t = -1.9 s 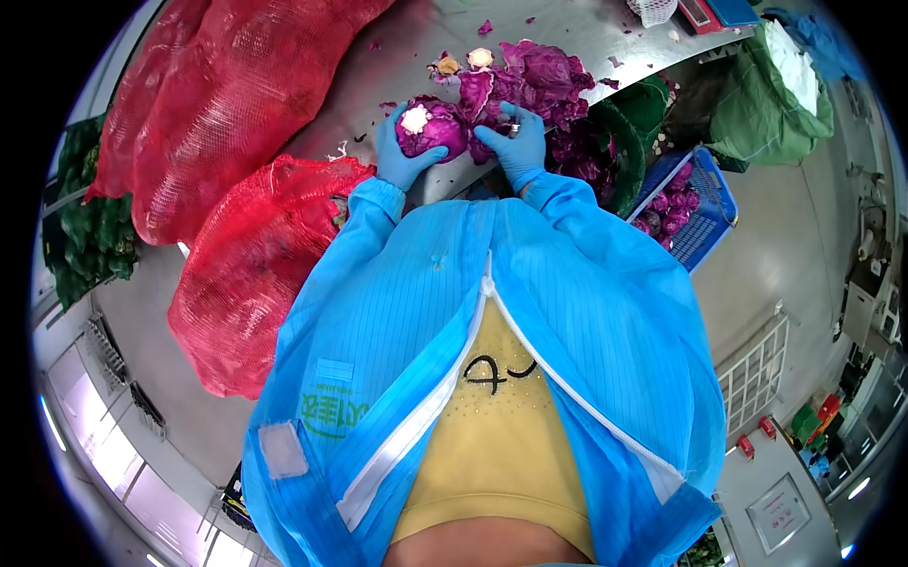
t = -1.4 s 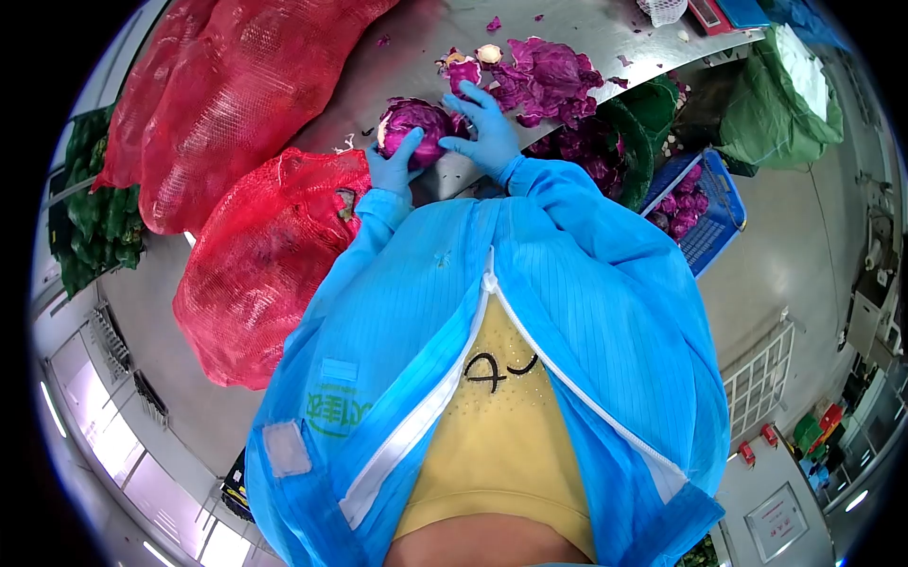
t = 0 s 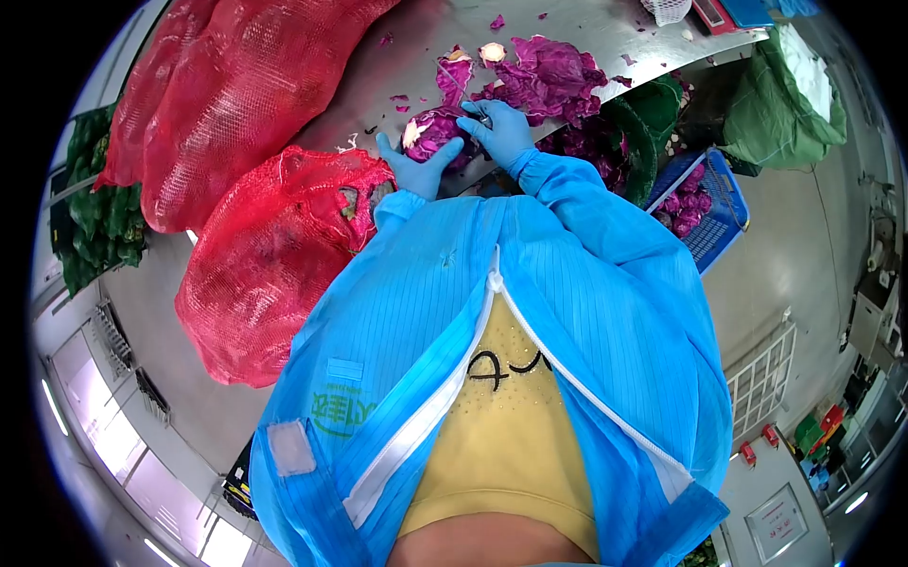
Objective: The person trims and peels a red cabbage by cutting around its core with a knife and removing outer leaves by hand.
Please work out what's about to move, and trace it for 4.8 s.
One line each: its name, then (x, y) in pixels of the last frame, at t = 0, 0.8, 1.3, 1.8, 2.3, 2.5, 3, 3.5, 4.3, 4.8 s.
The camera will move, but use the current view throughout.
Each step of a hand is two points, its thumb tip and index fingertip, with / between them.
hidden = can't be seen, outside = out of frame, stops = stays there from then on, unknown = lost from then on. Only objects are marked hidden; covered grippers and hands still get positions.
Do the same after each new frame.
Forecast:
red cabbage head: (437, 137) (442, 136) (454, 141) (451, 138) (454, 137) (451, 135) (441, 136) (432, 133) (434, 127) (422, 125)
curved knife: (480, 119) (478, 120) (482, 101) (476, 123) (530, 61) (513, 99) (481, 112) (499, 99) (503, 103) (519, 104)
left hand: (459, 150)/(381, 134) (460, 142)/(413, 122) (475, 163)/(417, 119) (477, 160)/(419, 118) (474, 158)/(420, 113) (474, 161)/(420, 111) (464, 163)/(415, 111) (454, 154)/(399, 112) (453, 145)/(406, 115) (406, 130)/(415, 117)
right hand: (460, 123)/(469, 108) (462, 128)/(464, 104) (473, 108)/(479, 103) (469, 141)/(476, 118) (501, 91)/(526, 75) (488, 121)/(491, 108) (483, 137)/(488, 124) (480, 126)/(498, 115) (492, 107)/(499, 100) (497, 107)/(509, 90)

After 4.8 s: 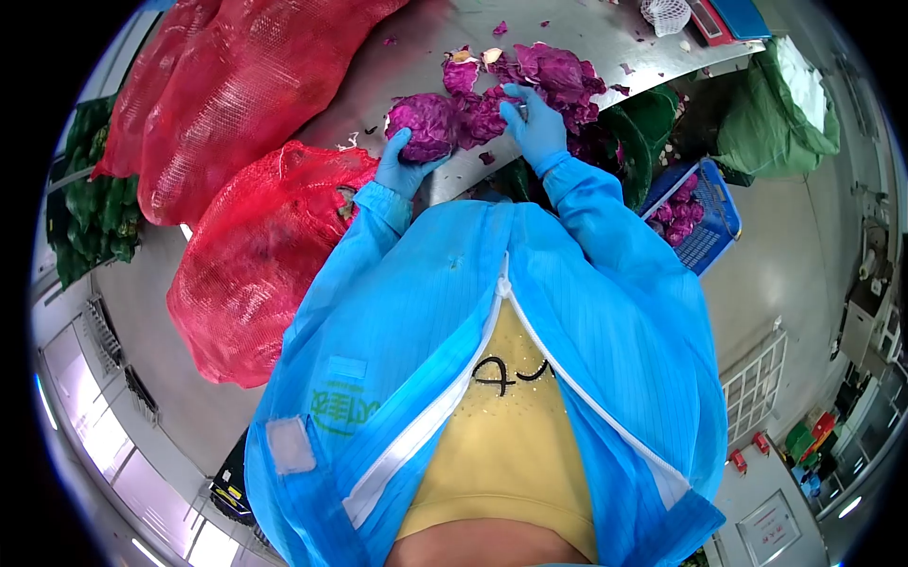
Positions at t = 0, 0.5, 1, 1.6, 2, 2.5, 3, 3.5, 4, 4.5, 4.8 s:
red cabbage head: (423, 126) (425, 122) (430, 122) (450, 116) (451, 115) (463, 105) (470, 98) (472, 97) (457, 115) (442, 128) (446, 125)
curved knife: (519, 109) (466, 107) (515, 77) (503, 101) (465, 93) (470, 85) (473, 79) (489, 80) (490, 80) (486, 72) (469, 79)
left hand: (408, 130)/(416, 119) (428, 137)/(400, 114) (414, 123)/(428, 114) (465, 147)/(421, 88) (465, 146)/(417, 87) (482, 133)/(426, 81) (482, 129)/(431, 75) (486, 128)/(431, 78) (474, 144)/(421, 90) (466, 156)/(409, 105) (468, 154)/(414, 100)
right hand: (498, 111)/(510, 95) (455, 136)/(471, 109) (492, 115)/(495, 108) (492, 116)/(500, 85) (480, 114)/(478, 88) (485, 106)/(484, 81) (490, 96)/(488, 78) (498, 85)/(499, 80) (469, 94)/(478, 80) (464, 96)/(483, 82) (466, 104)/(478, 96)

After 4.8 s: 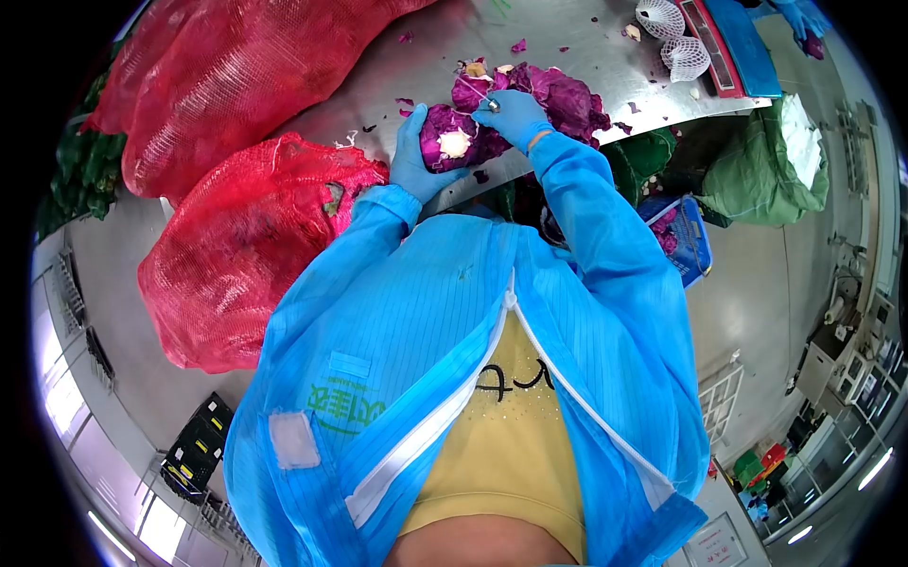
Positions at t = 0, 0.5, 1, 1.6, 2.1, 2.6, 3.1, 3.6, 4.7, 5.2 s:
red cabbage head: (450, 139) (451, 136) (451, 138) (452, 148) (435, 145) (430, 141) (442, 133) (439, 127) stops
curved knife: (480, 94) (451, 83) (426, 88) (520, 77) (464, 133) (443, 121) (477, 130) (469, 97) (440, 157) (469, 102)
left hand: (465, 171)/(423, 108) (466, 167)/(422, 105) (466, 178)/(421, 107) (454, 180)/(437, 111) (447, 179)/(421, 106) (441, 174)/(425, 102) (447, 168)/(431, 99) (446, 158)/(423, 98) (454, 149)/(420, 100) (452, 152)/(418, 99)
right hand: (472, 119)/(484, 111) (473, 102)/(473, 90) (462, 88)/(450, 76) (504, 93)/(521, 85) (468, 156)/(465, 125) (459, 149)/(456, 126) (475, 144)/(478, 129) (458, 137)/(477, 107) (477, 141)/(475, 126) (454, 131)/(466, 101)

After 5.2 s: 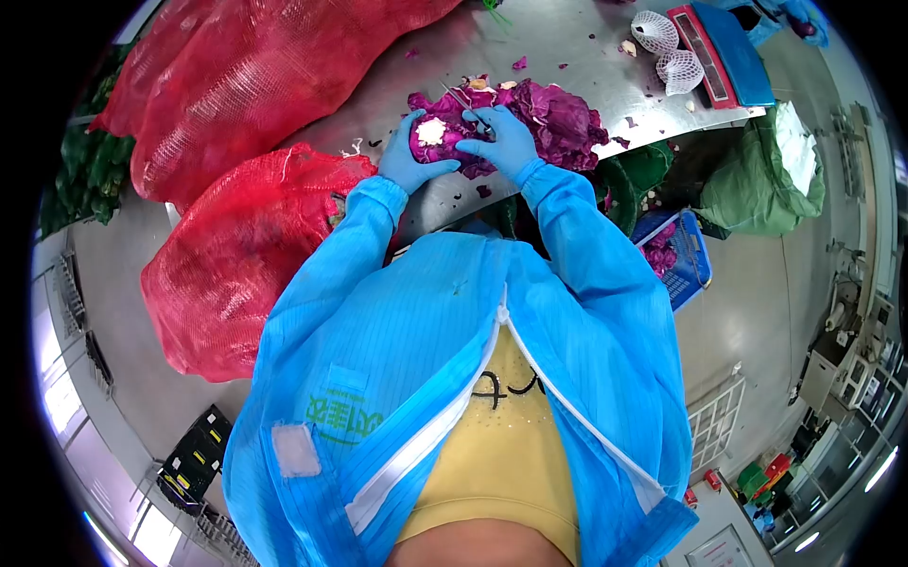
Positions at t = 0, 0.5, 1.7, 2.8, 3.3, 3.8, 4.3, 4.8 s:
red cabbage head: (438, 137) (435, 136) (439, 133) (434, 140) (430, 141) (434, 133) (426, 145) (426, 161)
curved knife: (472, 118) (527, 144) (439, 149) (506, 110) (480, 102) (490, 106) (497, 127) (490, 120)
left hand: (456, 166)/(423, 114) (450, 157)/(415, 114) (453, 163)/(428, 113) (450, 163)/(419, 114) (437, 157)/(414, 121) (396, 148)/(431, 115) (385, 134)/(431, 124) (381, 160)/(432, 143)
right hand: (458, 145)/(469, 116) (510, 146)/(519, 141) (464, 147)/(464, 128) (496, 133)/(508, 119) (467, 133)/(479, 113) (472, 121)/(471, 110) (462, 159)/(474, 112) (465, 153)/(462, 129)

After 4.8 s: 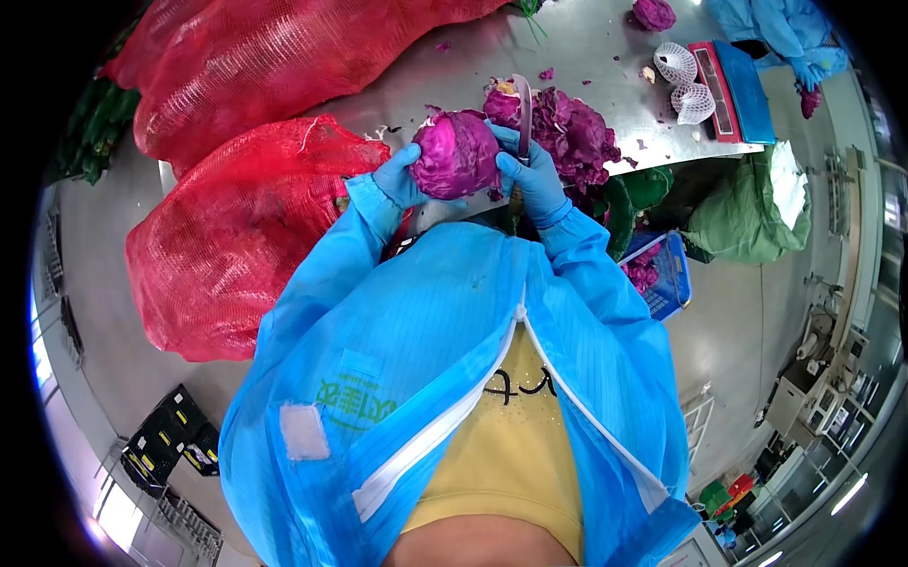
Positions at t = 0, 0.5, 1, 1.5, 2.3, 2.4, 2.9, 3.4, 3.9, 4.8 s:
red cabbage head: (454, 155) (449, 146) (454, 150) (458, 149) (468, 146) (466, 147) (470, 147) (467, 149) (456, 154) (471, 148)
curved knife: (524, 125) (508, 140) (468, 135) (461, 129) (472, 126) (470, 128) (483, 107) (496, 110) (482, 99) (456, 100)
left hand: (413, 146)/(459, 137) (464, 179)/(425, 115) (464, 182)/(429, 122) (469, 182)/(435, 120) (474, 183)/(444, 118) (474, 181)/(443, 117) (475, 182)/(440, 117) (473, 185)/(440, 120) (467, 188)/(435, 124) (478, 182)/(446, 117)
right hand: (496, 153)/(493, 128) (498, 152)/(507, 128) (481, 153)/(478, 123) (483, 151)/(482, 123) (490, 146)/(491, 120) (491, 148)/(489, 122) (500, 130)/(497, 117) (491, 117)/(501, 112) (472, 131)/(480, 124) (491, 113)/(492, 113)

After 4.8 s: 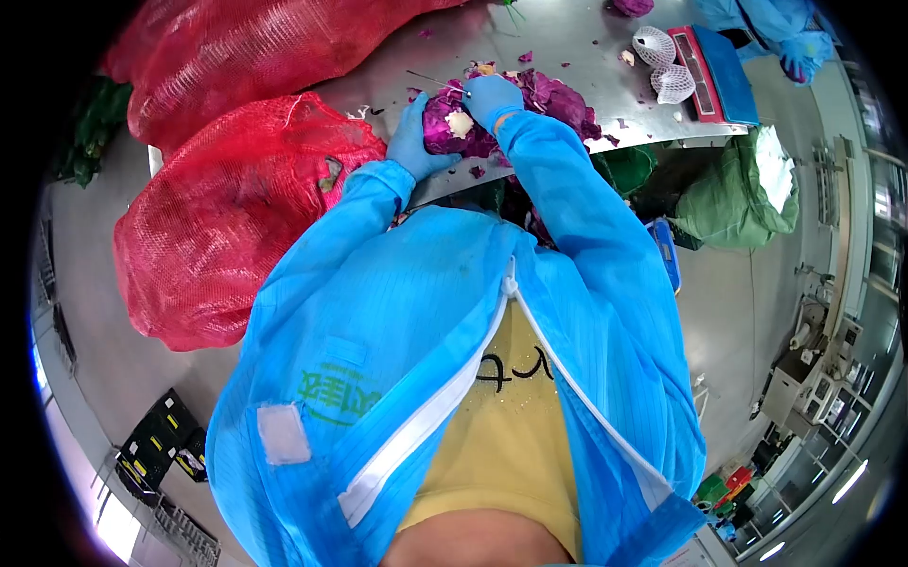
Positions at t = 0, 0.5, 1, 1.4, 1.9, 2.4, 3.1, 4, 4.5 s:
red cabbage head: (451, 125) (440, 134) (423, 141) (419, 143) (420, 145) (426, 145) (431, 144) (447, 153) (448, 157)
curved knife: (437, 82) (438, 82) (504, 101) (455, 128) (445, 105) (438, 96) (442, 118) (409, 85) (517, 68)
left hand: (458, 159)/(426, 96) (453, 169)/(419, 104) (440, 174)/(401, 111) (442, 174)/(401, 114) (439, 176)/(403, 113) (441, 178)/(410, 114) (437, 179)/(411, 112) (437, 187)/(442, 123) (441, 186)/(457, 126)
right hand: (471, 94)/(473, 95) (463, 104)/(467, 96) (501, 107)/(505, 104) (443, 142)/(437, 119) (444, 142)/(442, 124) (434, 129)/(433, 111) (445, 125)/(439, 116) (433, 106)/(432, 95) (495, 92)/(504, 88)

